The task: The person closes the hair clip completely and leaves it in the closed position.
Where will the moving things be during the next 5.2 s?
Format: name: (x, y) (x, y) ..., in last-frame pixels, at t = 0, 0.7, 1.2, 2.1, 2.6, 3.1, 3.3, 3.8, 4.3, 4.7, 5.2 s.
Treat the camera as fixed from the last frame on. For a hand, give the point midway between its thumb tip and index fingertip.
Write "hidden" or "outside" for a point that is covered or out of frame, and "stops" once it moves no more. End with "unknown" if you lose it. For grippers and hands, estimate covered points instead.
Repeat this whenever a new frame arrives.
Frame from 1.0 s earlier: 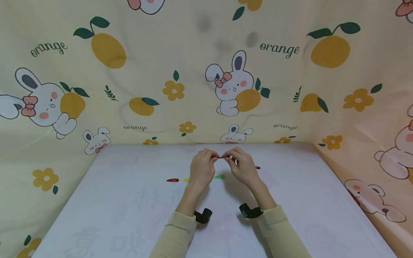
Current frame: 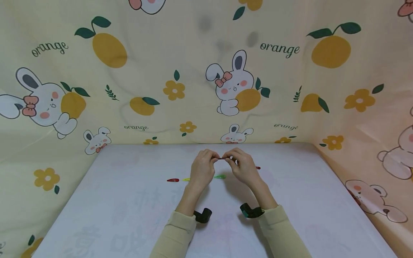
red snap hair clip: (221, 158) (221, 160) (222, 157) (223, 155) (223, 154) (223, 154) (224, 154) (230, 157) (234, 161) (236, 166) (235, 173)
left hand: (221, 158) (221, 159) (221, 157) (223, 155) (223, 154) (223, 154) (223, 154) (228, 157) (234, 162) (235, 166) (235, 173)
right hand: (228, 158) (228, 159) (228, 158) (230, 154) (228, 155) (229, 154) (230, 155) (235, 158) (240, 162) (241, 167) (242, 174)

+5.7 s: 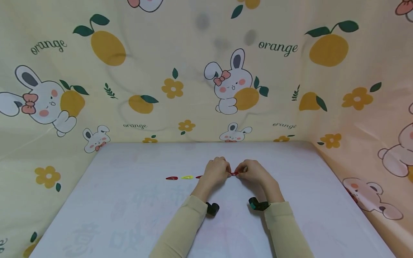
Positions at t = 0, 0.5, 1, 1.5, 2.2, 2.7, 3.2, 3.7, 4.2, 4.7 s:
red snap hair clip: (255, 166) (255, 166) (255, 166) (255, 166) (252, 166) (252, 165) (252, 164) (250, 155) (246, 151) (239, 151)
left hand: (234, 174) (234, 174) (233, 173) (236, 168) (243, 163) (250, 163) (252, 161) (249, 155) (246, 150) (238, 148)
right hand: (240, 174) (240, 174) (244, 160) (257, 158) (261, 166) (261, 165) (259, 164) (257, 156) (254, 151) (247, 152)

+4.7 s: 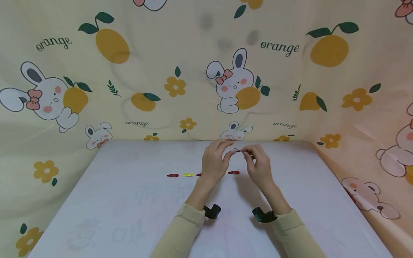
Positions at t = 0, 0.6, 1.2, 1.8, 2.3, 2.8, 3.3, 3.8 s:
red snap hair clip: (239, 150) (235, 153) (232, 156) (230, 157) (230, 157) (230, 159) (231, 158) (234, 158)
left hand: (238, 147) (235, 152) (232, 154) (231, 155) (230, 155) (230, 156) (231, 157) (235, 156)
right hand: (247, 151) (243, 154) (240, 156) (238, 158) (237, 158) (238, 159) (239, 159) (242, 158)

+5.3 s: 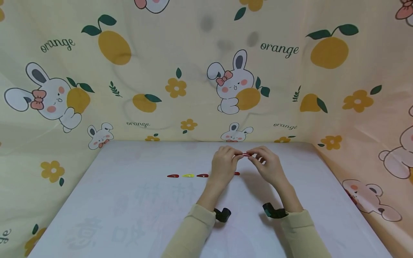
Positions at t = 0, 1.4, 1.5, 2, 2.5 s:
red snap hair clip: (246, 154) (251, 167) (251, 168) (250, 171) (250, 173)
left hand: (246, 154) (251, 168) (250, 169) (250, 171) (249, 172)
right hand: (252, 155) (257, 169) (257, 170) (256, 171) (256, 173)

